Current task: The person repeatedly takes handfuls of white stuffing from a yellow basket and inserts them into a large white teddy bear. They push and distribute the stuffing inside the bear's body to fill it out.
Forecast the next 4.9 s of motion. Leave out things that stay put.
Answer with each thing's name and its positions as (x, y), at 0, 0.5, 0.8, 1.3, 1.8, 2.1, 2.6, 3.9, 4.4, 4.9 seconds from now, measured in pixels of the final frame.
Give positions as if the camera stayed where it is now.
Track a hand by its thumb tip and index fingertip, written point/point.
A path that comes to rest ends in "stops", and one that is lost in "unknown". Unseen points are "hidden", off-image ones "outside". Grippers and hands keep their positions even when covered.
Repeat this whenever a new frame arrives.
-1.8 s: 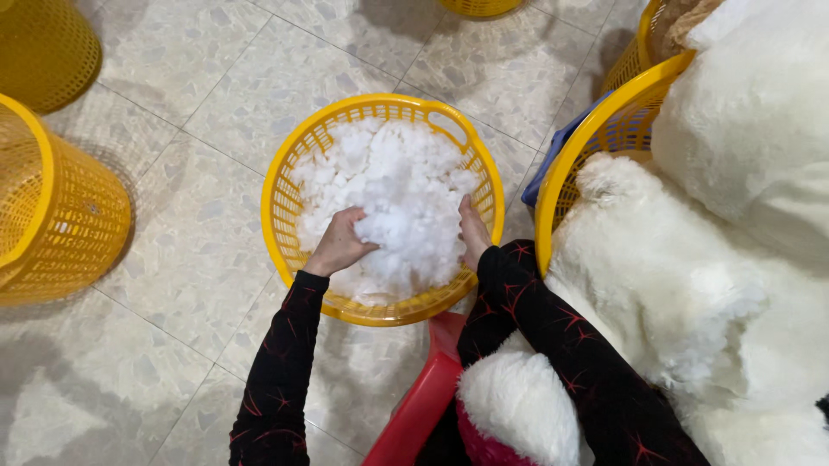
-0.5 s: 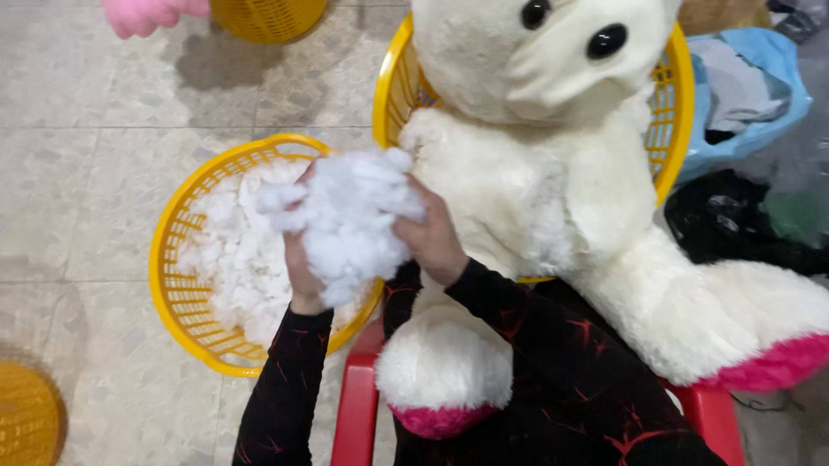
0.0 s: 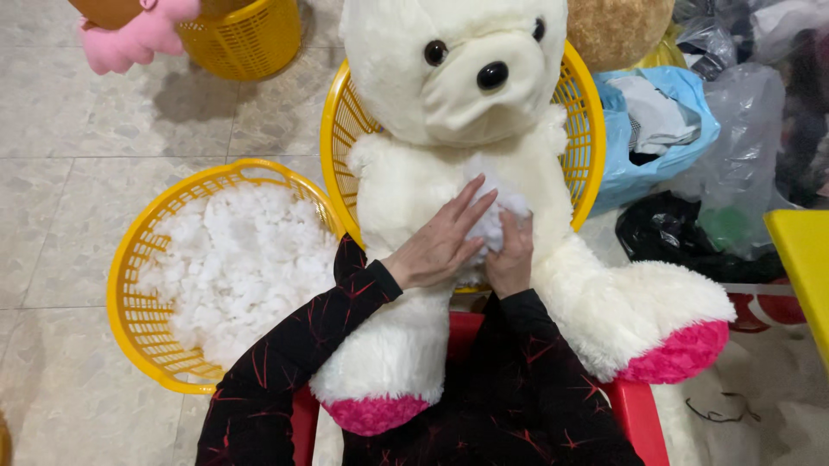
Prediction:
handful of white stuffing: (492, 214) (487, 210) (480, 202) (477, 212) (475, 210) (476, 209) (488, 216) (479, 215) (481, 211) (483, 200)
left hand: (483, 242)/(494, 191) (464, 222)/(457, 214) (451, 220)/(462, 202) (457, 216)/(464, 192) (435, 276)/(468, 212) (450, 227)/(491, 204) (478, 208)/(486, 186) (463, 269)/(494, 241) (489, 219)/(491, 213) (475, 250)/(485, 242)
right hand: (494, 239)/(498, 206) (476, 247)/(495, 213) (473, 243)/(472, 206) (491, 214)/(494, 215) (496, 237)/(497, 206) (473, 236)/(481, 203) (514, 214)/(527, 208) (532, 207)/(532, 217) (540, 210)/(537, 219) (525, 224)/(529, 209)

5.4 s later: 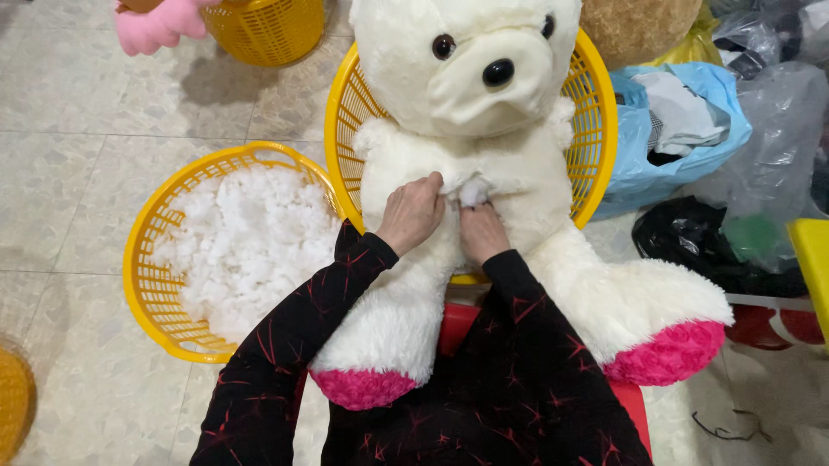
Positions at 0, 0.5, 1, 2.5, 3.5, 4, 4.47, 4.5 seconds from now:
left hand: (437, 197)/(435, 191) (436, 193)/(433, 186) (456, 244)/(465, 225) (446, 264)/(442, 264) (485, 233)/(494, 202) (485, 246)/(487, 226) (466, 224)/(464, 185) (462, 216)/(457, 183)
right hand: (469, 226)/(464, 209) (462, 225)/(461, 221) (497, 241)/(484, 230) (473, 254)/(472, 252) (528, 210)/(532, 206) (531, 214)/(540, 200) (484, 242)/(497, 192) (484, 243)/(497, 193)

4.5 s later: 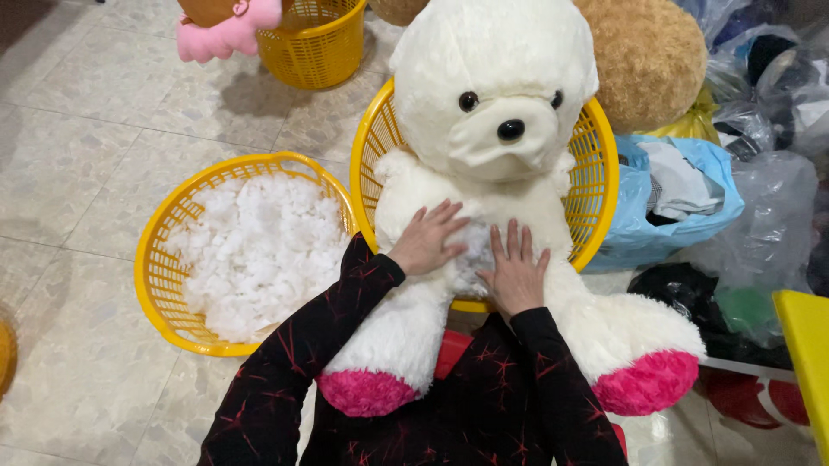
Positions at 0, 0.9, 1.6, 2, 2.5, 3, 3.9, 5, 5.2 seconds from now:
left hand: (460, 244)/(459, 214) (373, 153)/(372, 144) (367, 152)/(369, 144) (372, 125)/(370, 119) (379, 164)/(379, 163) (391, 164)/(383, 173) (456, 242)/(456, 195) (449, 285)/(456, 258) (457, 270)/(456, 236)
right hand: (478, 273)/(495, 228) (543, 192)/(550, 188) (569, 172)/(558, 175) (576, 171)/(570, 171) (564, 183)/(564, 182) (568, 191)/(565, 179) (479, 240)/(503, 196) (480, 275)/(477, 250) (478, 266)/(493, 241)

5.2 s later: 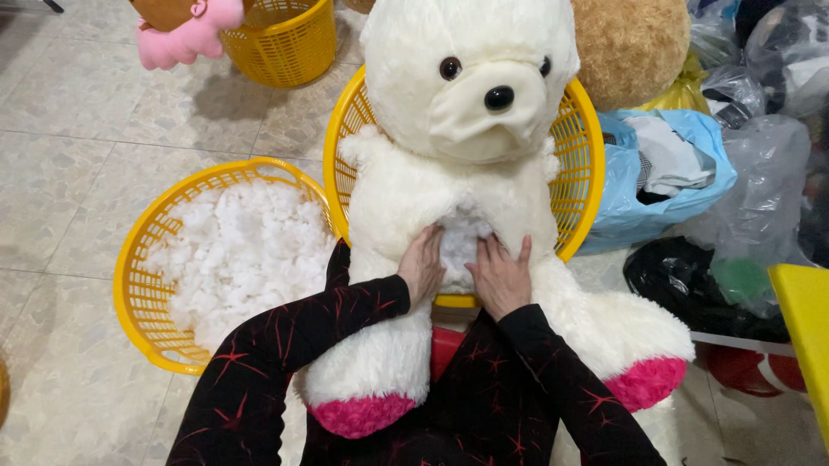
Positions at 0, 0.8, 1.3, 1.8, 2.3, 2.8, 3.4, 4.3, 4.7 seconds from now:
large white teddy bear: (460, 197) (457, 201) (458, 200) (445, 213) (430, 202) (430, 202) (430, 202) (430, 202) (452, 194)
handful of white stuffing: hidden hidden hidden hidden hidden hidden (277, 274) (447, 203) (468, 234)
left hand: (445, 269)/(442, 232) (441, 265)/(455, 234) (433, 265)/(430, 256) (380, 351)/(402, 333) (268, 279)/(239, 245) (278, 259)/(242, 216) (271, 281)/(269, 276) (434, 226)/(438, 211) (457, 247)/(466, 236)
right hand: (467, 263)/(481, 236) (464, 256)/(471, 227) (468, 259)/(482, 244) (372, 263)/(376, 253) (278, 264)/(278, 240) (290, 277)/(293, 243) (287, 250)/(301, 228) (448, 205)/(448, 174) (477, 243)/(478, 215)

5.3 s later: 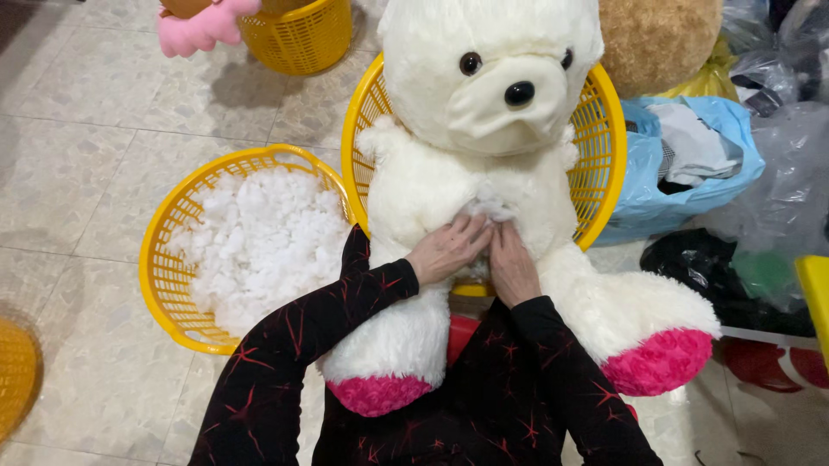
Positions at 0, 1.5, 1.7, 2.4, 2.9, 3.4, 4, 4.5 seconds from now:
handful of white stuffing: (490, 217) (484, 232) (481, 233) (482, 228) (483, 230) (479, 234) hidden hidden
left hand: (469, 251)/(481, 230) (462, 260)/(474, 247) (452, 271)/(449, 265) (451, 267)/(451, 263) (455, 279)/(459, 246) (450, 271)/(449, 263) (432, 249)/(442, 220) (449, 266)/(444, 260)
right hand: (491, 253)/(492, 225) (509, 254)/(506, 221) (509, 243)/(506, 217) (482, 283)/(472, 270) (492, 249)/(488, 231) (488, 285)/(490, 251) (513, 259)/(518, 259) (507, 283)/(504, 251)

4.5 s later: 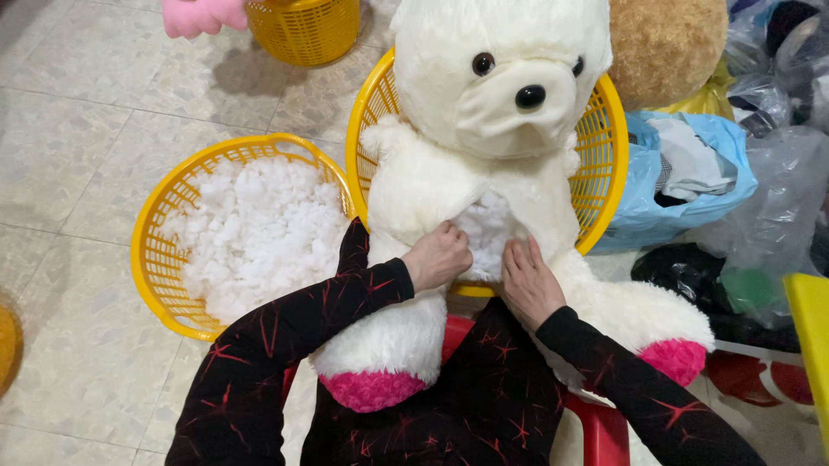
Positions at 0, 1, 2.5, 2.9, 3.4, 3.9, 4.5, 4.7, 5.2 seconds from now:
large white teddy bear: (477, 192) (490, 194) (479, 191) (481, 195) (482, 200) (494, 201) stops
left hand: (454, 262)/(449, 256) (462, 243)/(457, 231) (473, 256)/(472, 236) (469, 239)/(481, 211) (462, 257)/(474, 242) (284, 267)/(286, 252) (338, 262)/(341, 236) (342, 268)/(346, 244) (302, 276)/(300, 267)
right hand: (512, 281)/(511, 250) (513, 245)/(517, 237) (494, 267)/(491, 240) (486, 239)/(497, 201) (487, 242)/(498, 239) (317, 248)/(321, 236) (319, 234)/(327, 219) stops

